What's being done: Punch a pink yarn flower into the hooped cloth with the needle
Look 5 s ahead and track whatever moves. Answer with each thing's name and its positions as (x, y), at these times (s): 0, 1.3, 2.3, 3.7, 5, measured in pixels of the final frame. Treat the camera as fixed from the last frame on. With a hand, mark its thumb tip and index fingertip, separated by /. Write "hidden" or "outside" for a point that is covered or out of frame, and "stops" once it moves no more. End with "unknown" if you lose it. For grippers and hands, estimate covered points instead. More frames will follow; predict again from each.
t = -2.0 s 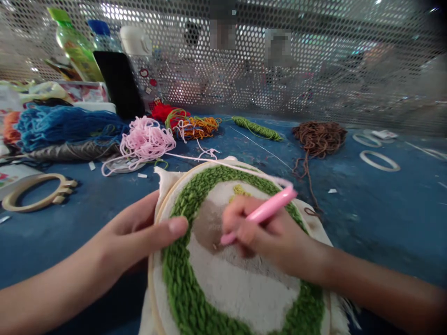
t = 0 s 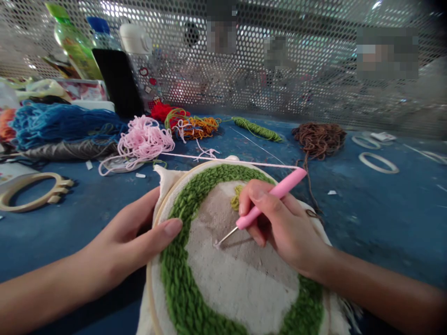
pink punch needle: (269, 200) (268, 192) (261, 214) (265, 188) (274, 192)
embroidery hoop with cloth and green wreath: (239, 259) (240, 258) (239, 258) hidden (250, 266)
pink yarn bundle: (145, 140) (145, 140) (145, 140) (145, 140) (225, 142)
right hand: (249, 186)/(245, 216) (248, 180)/(247, 208) (225, 221)/(226, 236) (251, 176)/(250, 203) (254, 184)/(256, 212)

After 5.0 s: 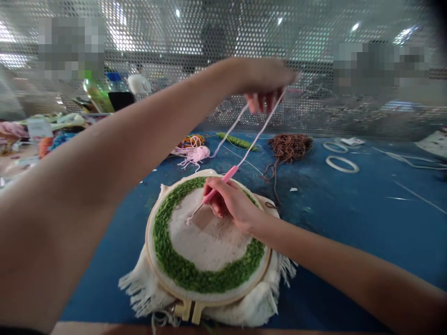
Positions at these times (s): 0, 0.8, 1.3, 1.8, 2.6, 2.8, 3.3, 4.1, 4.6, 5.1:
pink punch needle: (219, 184) (215, 190) (212, 194) (210, 192) (211, 191) (215, 190) (206, 228) (208, 193) (208, 220) (213, 189)
embroidery hoop with cloth and green wreath: (209, 236) (209, 236) (208, 238) (205, 237) (199, 236) stops
pink yarn bundle: (196, 154) (149, 145) (167, 153) stops
left hand: (285, 75)/(260, 111) (257, 134)/(258, 157) (177, 199)/(163, 204) unknown
right hand: (207, 180)/(207, 197) (201, 184)/(203, 201) (195, 193)/(199, 209) (194, 191)/(196, 208) (197, 186)/(198, 205) (201, 185)/(202, 203) (176, 232)/(181, 237) (191, 193)/(195, 209) (180, 225)/(186, 231) (200, 184)/(202, 203)

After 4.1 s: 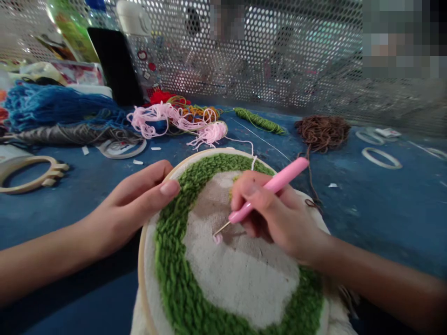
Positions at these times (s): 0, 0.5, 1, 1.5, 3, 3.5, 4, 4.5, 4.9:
pink punch needle: (267, 191) (266, 237) (272, 183) (259, 199) (274, 208) (275, 182) (274, 205) (286, 188) (284, 194)
left hand: (180, 184)/(166, 200) (178, 185)/(166, 202) (180, 183)/(170, 201) (180, 186)/(166, 200) (172, 195)/(163, 207) (176, 189)/(164, 205) (176, 193)/(163, 207) (175, 188)/(163, 207) (177, 187)/(165, 206)
right hand: (235, 189)/(239, 215) (216, 242)/(225, 250) (247, 173)/(248, 204) (221, 203)/(229, 226) (221, 233)/(231, 245) (250, 170)/(252, 202) (226, 220)/(236, 234) (253, 177)/(255, 211) (251, 186)/(256, 219)

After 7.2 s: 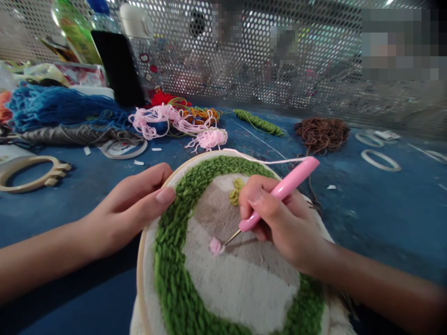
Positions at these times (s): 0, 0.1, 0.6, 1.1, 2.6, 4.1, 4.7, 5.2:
pink punch needle: (278, 194) (274, 204) (272, 187) (262, 207) (273, 194) (274, 186) (279, 188) (277, 204)
right hand: (243, 189)/(248, 221) (229, 215)/(237, 238) (246, 175)/(248, 207) (221, 218)/(226, 237) (246, 186)/(247, 217) (246, 177)/(249, 210) (249, 181)/(256, 215) (237, 203)/(249, 235)

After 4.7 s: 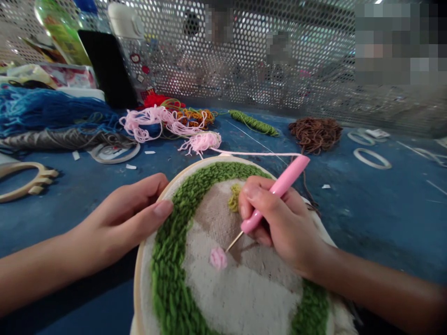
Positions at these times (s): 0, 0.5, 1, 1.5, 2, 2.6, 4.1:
pink punch needle: (274, 194) (272, 210) (270, 195) (261, 210) (265, 202) (262, 240) (260, 242)
left hand: (172, 202)/(157, 216) (173, 202)/(156, 219) (172, 200)/(159, 216) (170, 202)/(155, 220) (170, 203)/(156, 220) (168, 204)/(152, 226) (175, 210)/(156, 225)
right hand: (243, 187)/(251, 222) (231, 211)/(244, 243) (241, 186)/(249, 220) (221, 216)/(233, 244) (234, 195)/(241, 230) (202, 268)/(215, 277) (207, 250)/(219, 267)

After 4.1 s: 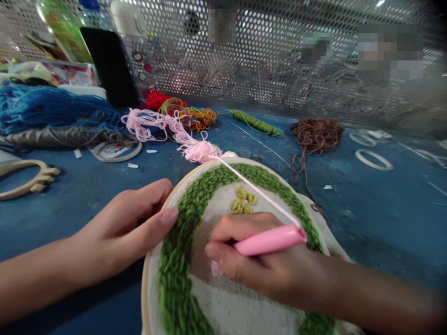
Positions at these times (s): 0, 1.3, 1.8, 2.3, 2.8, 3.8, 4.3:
pink punch needle: (265, 242) (252, 215) (233, 205) (238, 194) (235, 196) (237, 164) (241, 163)
embroidery hoop with cloth and green wreath: (240, 265) (251, 270) (276, 285) (274, 285) (266, 271) (264, 205) (264, 205)
left hand: (179, 209)/(160, 224) (183, 200)/(166, 219) (187, 214)/(183, 224) unknown
right hand: (211, 250)/(224, 266) (216, 225)/(234, 246) (222, 215)/(229, 225) (227, 196)/(233, 217) (225, 200)/(230, 216) (230, 169)/(235, 177) (232, 170)/(238, 178)

